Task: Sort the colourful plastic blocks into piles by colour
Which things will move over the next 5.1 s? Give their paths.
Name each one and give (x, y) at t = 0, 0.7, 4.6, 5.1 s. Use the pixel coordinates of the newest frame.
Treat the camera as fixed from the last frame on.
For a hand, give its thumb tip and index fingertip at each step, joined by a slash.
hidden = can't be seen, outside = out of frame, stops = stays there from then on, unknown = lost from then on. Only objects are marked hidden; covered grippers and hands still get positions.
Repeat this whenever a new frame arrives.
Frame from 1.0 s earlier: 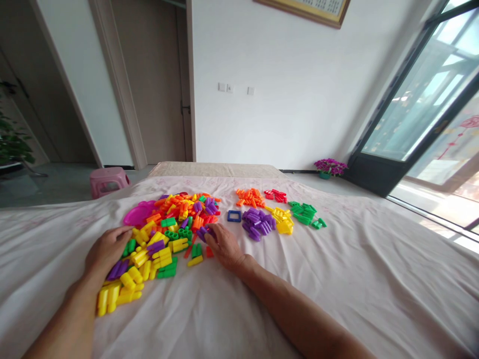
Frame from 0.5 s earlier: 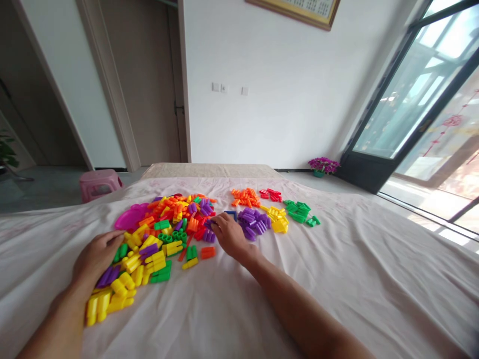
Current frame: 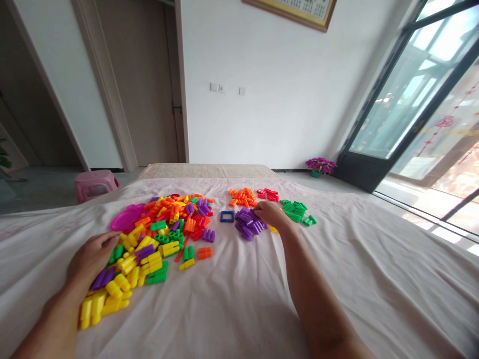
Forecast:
orange block: (204, 253) (204, 253) (204, 253) (196, 221)
right hand: (257, 213)/(256, 217) (234, 222)/(231, 223) (211, 253)/(206, 242) (198, 227)/(193, 216)

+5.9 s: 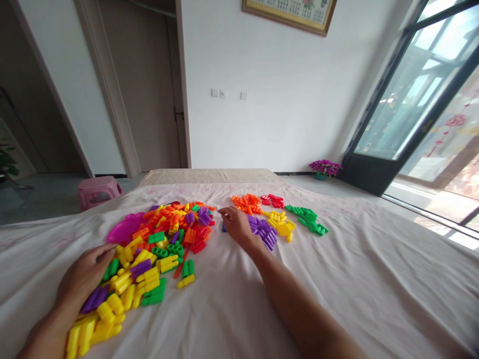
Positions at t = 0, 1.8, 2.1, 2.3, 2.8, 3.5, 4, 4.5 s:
red block: hidden (204, 232) (230, 207) (259, 201) hidden hidden hidden hidden
red block: (198, 246) (198, 246) (198, 246) (198, 246) (198, 246) (199, 252) (196, 236) (212, 222)
right hand: (224, 216)/(218, 212) (205, 236)/(202, 231) (230, 210)/(226, 207) (259, 203)/(258, 201) (259, 208)/(254, 202) (201, 247)/(199, 246) (203, 239)/(201, 238) (216, 225)/(213, 226)

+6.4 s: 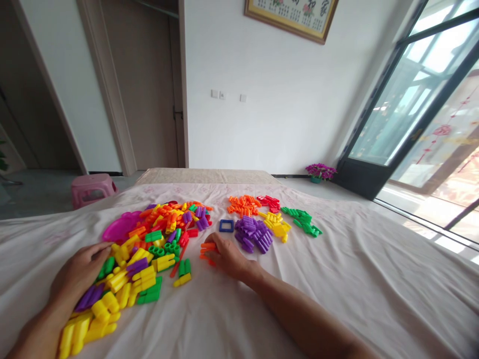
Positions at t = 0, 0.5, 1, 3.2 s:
orange block: (208, 247) (210, 242) (239, 224) hidden
orange block: (210, 259) (210, 259) (210, 259) (231, 219)
right hand: (209, 255)/(206, 249) (206, 247)/(209, 243) (240, 217)/(239, 222) (231, 222)/(229, 209)

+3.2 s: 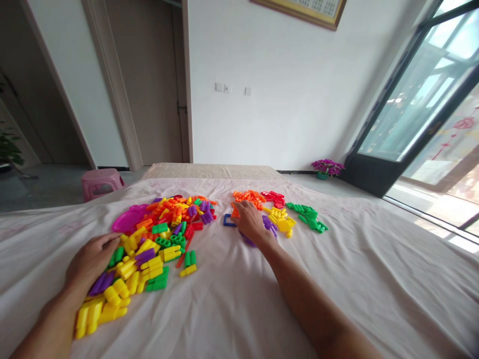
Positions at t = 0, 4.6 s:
right hand: (236, 216)/(234, 203) (274, 215)/(266, 213)

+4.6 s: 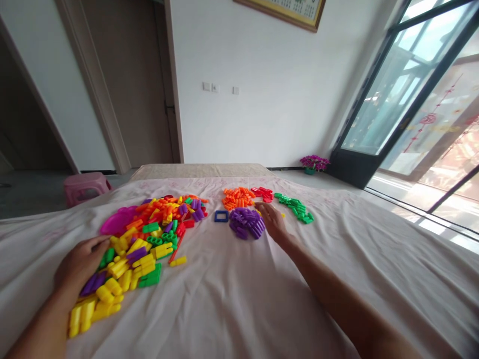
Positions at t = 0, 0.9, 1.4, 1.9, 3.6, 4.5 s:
narrow yellow block: (178, 261) (186, 255) (236, 207) hidden hidden hidden
right hand: (261, 208)/(254, 207) (186, 262)/(187, 257) (236, 209)/(236, 207) (238, 210)/(234, 208) (252, 198)/(247, 192) (189, 229)/(187, 223)

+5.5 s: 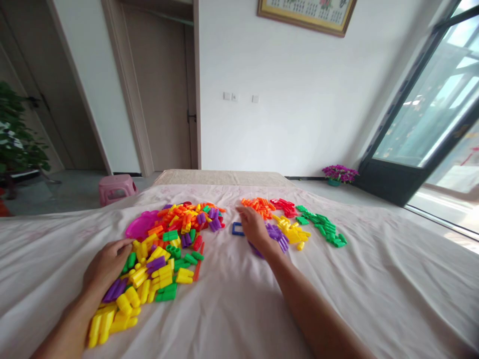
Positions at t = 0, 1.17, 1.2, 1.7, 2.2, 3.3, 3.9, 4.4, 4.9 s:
small green block: hidden hidden hidden hidden hidden (200, 250) (200, 250) (200, 250) (211, 249)
thin orange stick: (198, 269) (198, 269) (198, 269) (198, 269) (198, 269) (198, 269) (198, 269) (198, 269) (213, 269)
left hand: (130, 245)/(133, 243) (144, 237)/(148, 235) (146, 236)/(150, 234) (133, 240)/(137, 239) stops
right hand: (245, 217)/(236, 209) (254, 209)/(252, 203) (252, 210)/(249, 205) (207, 254)/(201, 249) (206, 250)/(204, 249) (321, 229)/(340, 225) (307, 212)/(317, 210) (216, 250)/(206, 247) (211, 251)/(205, 246)

